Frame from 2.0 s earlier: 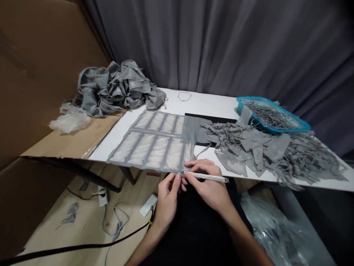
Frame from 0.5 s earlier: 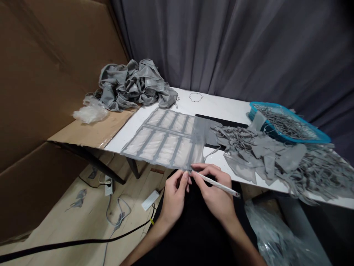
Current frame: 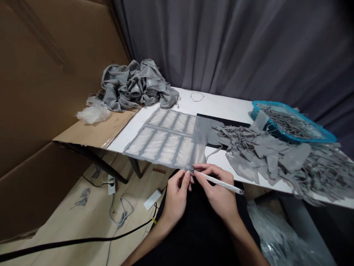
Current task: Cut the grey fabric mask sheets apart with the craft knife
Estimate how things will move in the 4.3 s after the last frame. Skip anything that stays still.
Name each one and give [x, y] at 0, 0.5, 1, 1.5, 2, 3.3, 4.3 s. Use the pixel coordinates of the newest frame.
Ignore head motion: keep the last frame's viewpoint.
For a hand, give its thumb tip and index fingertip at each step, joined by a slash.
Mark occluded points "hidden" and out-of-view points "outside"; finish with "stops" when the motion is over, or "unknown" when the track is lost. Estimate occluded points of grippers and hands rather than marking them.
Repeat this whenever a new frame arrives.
white craft knife: [218, 182] [218, 182] [212, 185] [230, 126] [270, 88] [220, 175] [210, 190]
left hand: [192, 171]/[191, 185] [191, 171]/[191, 185] [191, 172]/[193, 182] [184, 170]/[185, 174] [182, 169]/[182, 175] [193, 173]/[195, 187] [194, 174]/[196, 185]
right hand: [196, 172]/[197, 180] [196, 171]/[197, 180] [200, 169]/[195, 177] [236, 121]/[226, 124] [271, 87]/[263, 90] [198, 170]/[203, 178] [200, 174]/[192, 177]

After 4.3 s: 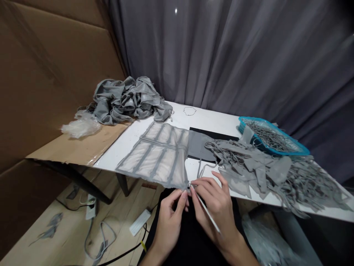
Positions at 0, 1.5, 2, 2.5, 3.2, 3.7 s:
white craft knife: [206, 210] [259, 130] [193, 196] [195, 193] [195, 194] [189, 202]
left hand: [189, 192]/[191, 204] [188, 189]/[192, 196] [179, 194]/[179, 194] [169, 184]/[169, 200] stops
right hand: [195, 192]/[187, 196] [231, 132]/[232, 135] [175, 188]/[174, 190] [175, 185]/[175, 191] [174, 186]/[174, 193] [176, 185]/[173, 194]

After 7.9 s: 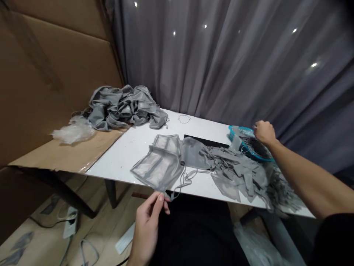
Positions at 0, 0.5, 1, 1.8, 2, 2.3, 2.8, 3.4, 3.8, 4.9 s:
white craft knife: hidden hidden hidden [295, 165] [302, 174] [233, 200] [202, 211] [194, 200] [195, 200] [190, 207]
left hand: [165, 192]/[168, 203] [170, 195]/[171, 205] [169, 194]/[168, 206] [172, 197]/[173, 207] [173, 196]/[174, 206] [174, 196]/[173, 214] [170, 197]/[170, 217] [169, 200]/[170, 211] stops

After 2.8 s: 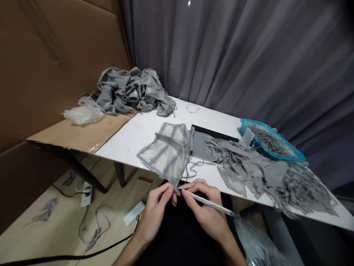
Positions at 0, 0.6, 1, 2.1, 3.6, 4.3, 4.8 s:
white craft knife: [207, 202] [199, 190] [200, 190] [194, 197] [321, 141] [215, 193] [203, 191]
grey ribbed fabric mask sheet: [168, 152] [168, 151] [169, 151] [168, 151] hidden [176, 148] [175, 148]
right hand: [183, 191]/[180, 196] [177, 185]/[179, 189] [177, 186]/[179, 190] [178, 187]/[174, 194] [287, 132]/[288, 136] [190, 186]/[190, 189] [180, 187]/[181, 190]

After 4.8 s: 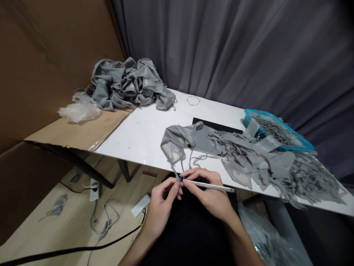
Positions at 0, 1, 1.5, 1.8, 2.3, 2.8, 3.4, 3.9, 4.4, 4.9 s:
white craft knife: [208, 185] [200, 189] [235, 150] [249, 134] [266, 114] [269, 112] [295, 131] [318, 136] [308, 178] [220, 193]
grey ribbed fabric mask sheet: [177, 143] [177, 143] [202, 140] [199, 141] [195, 144] stops
grey fabric strip: [252, 129] [252, 129] [252, 129] [252, 129] [251, 130] [241, 128] [265, 140] [267, 142] hidden hidden
left hand: [181, 182]/[182, 192] [181, 186]/[182, 188] [179, 185]/[177, 182] unknown
right hand: [184, 182]/[185, 185] [190, 170]/[186, 177] [261, 102]/[257, 100] unknown

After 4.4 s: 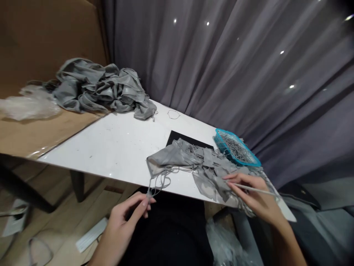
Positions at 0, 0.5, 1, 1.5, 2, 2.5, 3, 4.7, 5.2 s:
white craft knife: [252, 189] [184, 207] [189, 217] [202, 231] [189, 180] [202, 147] [209, 110] [285, 102] [283, 105]
grey ribbed fabric mask sheet: [167, 158] [167, 158] [167, 159] [171, 169] [161, 178] [173, 132] [175, 98] [216, 141] [218, 143]
left hand: [149, 199]/[152, 203] [152, 202]/[151, 217] [151, 204]/[154, 215] [162, 189]/[157, 204] [151, 191]/[149, 205] [153, 131]/[158, 128] [208, 5]/[195, 16] [279, 64]/[253, 64] [252, 89]/[226, 97]
right hand: [227, 182]/[229, 189] [159, 203]/[158, 206] [162, 210]/[161, 219] [170, 242]/[174, 254] [168, 176]/[168, 180] [186, 137]/[185, 142] [191, 102]/[189, 110] [268, 78]/[254, 91] [262, 82]/[259, 93]

